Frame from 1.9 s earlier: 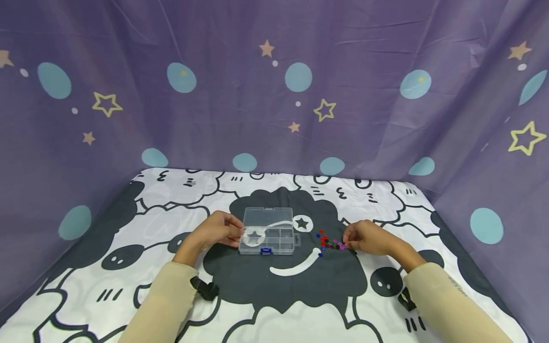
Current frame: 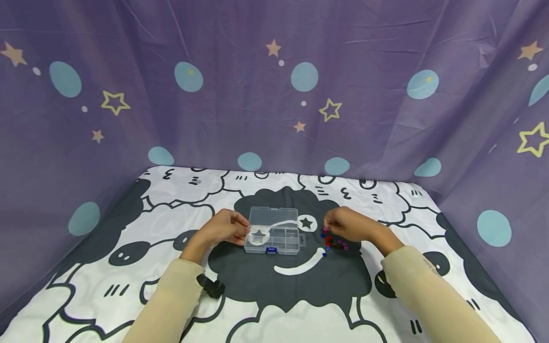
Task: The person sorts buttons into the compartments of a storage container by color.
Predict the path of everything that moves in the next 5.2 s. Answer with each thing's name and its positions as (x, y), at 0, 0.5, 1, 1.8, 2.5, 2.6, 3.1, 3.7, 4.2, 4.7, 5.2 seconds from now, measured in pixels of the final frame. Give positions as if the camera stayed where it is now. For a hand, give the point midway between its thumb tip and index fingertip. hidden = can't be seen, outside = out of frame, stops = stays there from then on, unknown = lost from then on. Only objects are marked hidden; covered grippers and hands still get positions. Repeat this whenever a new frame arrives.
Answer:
pink button: (326, 229) (310, 225) (300, 226) (295, 235) stops
pink button: (345, 245) (345, 245) (345, 245) (345, 245) (345, 245) (345, 245) (345, 245) (345, 245) (345, 244) (343, 239) (336, 232)
right hand: (322, 229) (306, 224) (295, 226) (293, 230) (305, 233) (308, 233) (324, 236) (338, 243) (341, 245) (340, 239) (332, 232)

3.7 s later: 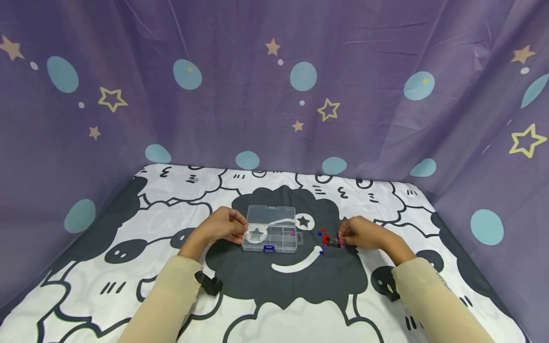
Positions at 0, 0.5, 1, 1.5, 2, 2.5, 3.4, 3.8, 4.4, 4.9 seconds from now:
pink button: (342, 242) (342, 242) (340, 238) (333, 231) (322, 227) (310, 225) (295, 229) (292, 235) stops
right hand: (335, 241) (338, 244) (337, 238) (329, 231) (317, 226) (305, 224) (290, 229) (292, 228) (303, 227) (318, 230)

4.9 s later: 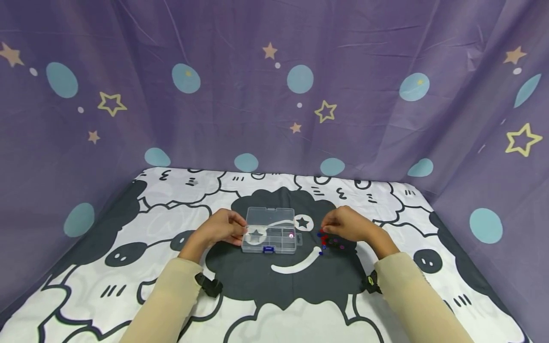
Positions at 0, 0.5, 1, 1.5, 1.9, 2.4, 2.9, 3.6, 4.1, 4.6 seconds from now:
pink button: (336, 241) (336, 241) (336, 241) (336, 241) (336, 240) (336, 236) (331, 230) (315, 228) (302, 230) (294, 232)
right hand: (317, 231) (329, 235) (331, 240) (331, 241) (332, 241) (333, 237) (328, 232) (311, 229) (299, 229) (290, 232)

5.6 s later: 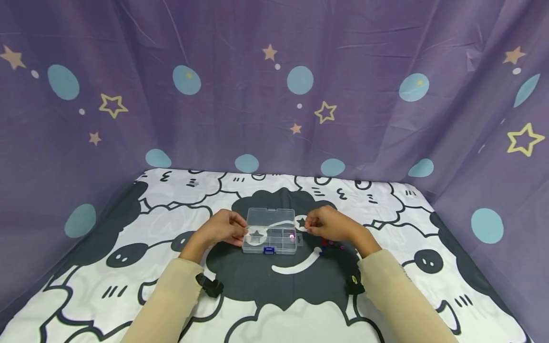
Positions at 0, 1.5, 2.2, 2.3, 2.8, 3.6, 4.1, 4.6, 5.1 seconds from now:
pink button: (342, 248) (342, 248) (343, 247) (344, 248) (344, 247) (340, 242) (330, 239) (317, 236) (306, 233)
right hand: (301, 231) (339, 245) (339, 249) (339, 249) (341, 248) (336, 243) (327, 240) (313, 238) (302, 233)

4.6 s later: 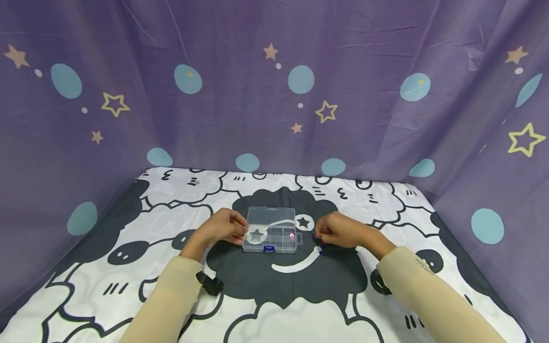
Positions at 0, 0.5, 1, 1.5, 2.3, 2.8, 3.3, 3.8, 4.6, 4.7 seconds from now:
pink button: (317, 235) (306, 232) (297, 230) (290, 229) (289, 235) stops
right hand: (313, 237) (302, 233) (293, 229) (284, 228) (299, 230) (318, 236) (329, 242) stops

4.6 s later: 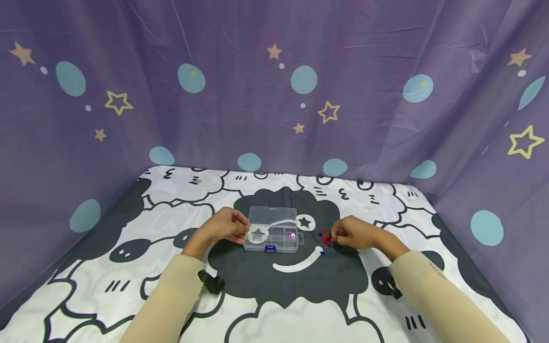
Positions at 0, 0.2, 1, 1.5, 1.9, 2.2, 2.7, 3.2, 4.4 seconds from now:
pink button: (334, 240) (334, 239) (326, 234) (316, 230) (307, 229) (302, 228) (295, 230) (288, 234) (288, 234)
right hand: (330, 241) (330, 239) (322, 234) (312, 231) (304, 229) (299, 229) (291, 230) (290, 231) (316, 232)

